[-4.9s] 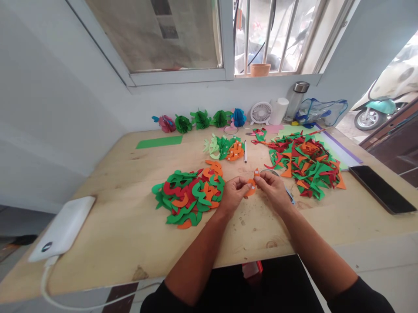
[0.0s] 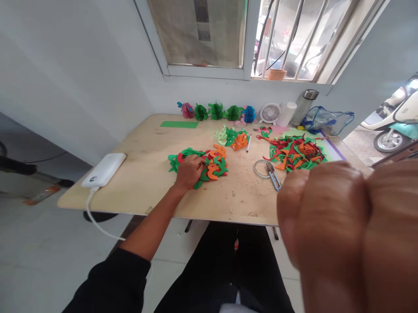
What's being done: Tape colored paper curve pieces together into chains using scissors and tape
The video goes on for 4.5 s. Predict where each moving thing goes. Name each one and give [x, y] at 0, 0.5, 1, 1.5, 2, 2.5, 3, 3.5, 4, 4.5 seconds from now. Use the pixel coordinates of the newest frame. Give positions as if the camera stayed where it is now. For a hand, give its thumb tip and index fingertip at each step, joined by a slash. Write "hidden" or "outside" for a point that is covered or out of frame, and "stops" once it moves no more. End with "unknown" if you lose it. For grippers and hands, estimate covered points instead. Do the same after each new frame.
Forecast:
white tape roll: [263, 169] [263, 169] [263, 169] [263, 169] [262, 168] [255, 152] [255, 154] [254, 154] [249, 152] [246, 149]
small blue snip scissors: [274, 177] [274, 177] [274, 177] [271, 171] [271, 171] [279, 159] [273, 159] [276, 159] [275, 158] [271, 159]

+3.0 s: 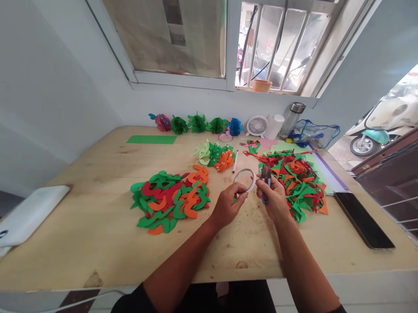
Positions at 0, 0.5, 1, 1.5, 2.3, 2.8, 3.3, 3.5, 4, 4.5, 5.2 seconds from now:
white tape roll: [244, 181] [243, 181] [236, 179] [233, 176] [237, 181] [235, 179] [236, 183] stops
small blue snip scissors: [265, 183] [268, 183] [268, 184] [262, 184] [253, 181] stops
left hand: [246, 195]/[247, 197] [245, 195]/[246, 196] [240, 189]/[246, 181] [235, 186]/[241, 177] [238, 189]/[242, 180] [236, 188]/[239, 180] [238, 188]/[241, 181] stops
right hand: [259, 181]/[258, 177] [259, 182]/[260, 183] [257, 185]/[258, 188] [264, 178]/[254, 178] [254, 183]/[246, 188] [255, 182]/[246, 188] [255, 183]/[246, 189] [255, 184]/[246, 190] [253, 184]/[247, 191] stops

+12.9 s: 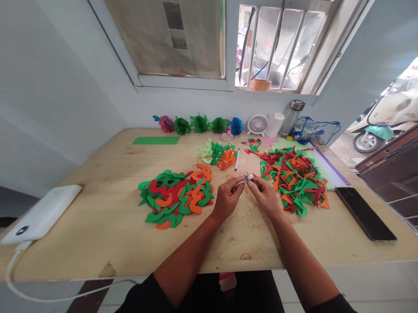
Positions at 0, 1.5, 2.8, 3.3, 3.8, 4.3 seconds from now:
white tape roll: [242, 182] [258, 191] [254, 190] stops
small blue snip scissors: [253, 180] [270, 182] [253, 189] [254, 183] stops
left hand: [245, 185]/[248, 178] [253, 192]/[257, 191] [244, 181]/[244, 185] [236, 177]/[235, 179] [233, 188]/[235, 175] [233, 196]/[237, 180]
right hand: [249, 183]/[248, 187] [257, 179]/[257, 183] [244, 190]/[247, 192] [251, 186]/[253, 182] [254, 186]/[256, 181] [255, 185]/[257, 183]

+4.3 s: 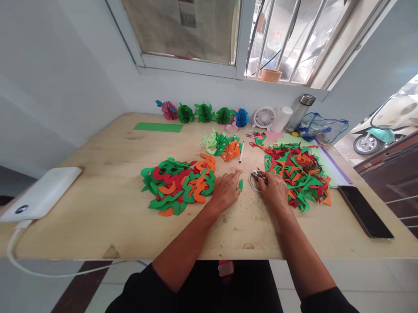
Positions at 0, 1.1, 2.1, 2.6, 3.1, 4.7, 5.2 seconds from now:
small blue snip scissors: [259, 177] [267, 196] stops
green paper curve: [240, 185] [236, 186] [237, 190] [237, 187] [230, 179] [222, 189] [222, 189]
left hand: [237, 188]/[242, 172] [234, 189]/[241, 171] [230, 190]/[240, 174] [233, 183]/[236, 165] [226, 169]/[221, 156] unknown
right hand: [260, 179]/[261, 177] [246, 184]/[241, 179] [245, 189]/[241, 183] [241, 181]/[240, 178] [229, 172]/[229, 175] unknown

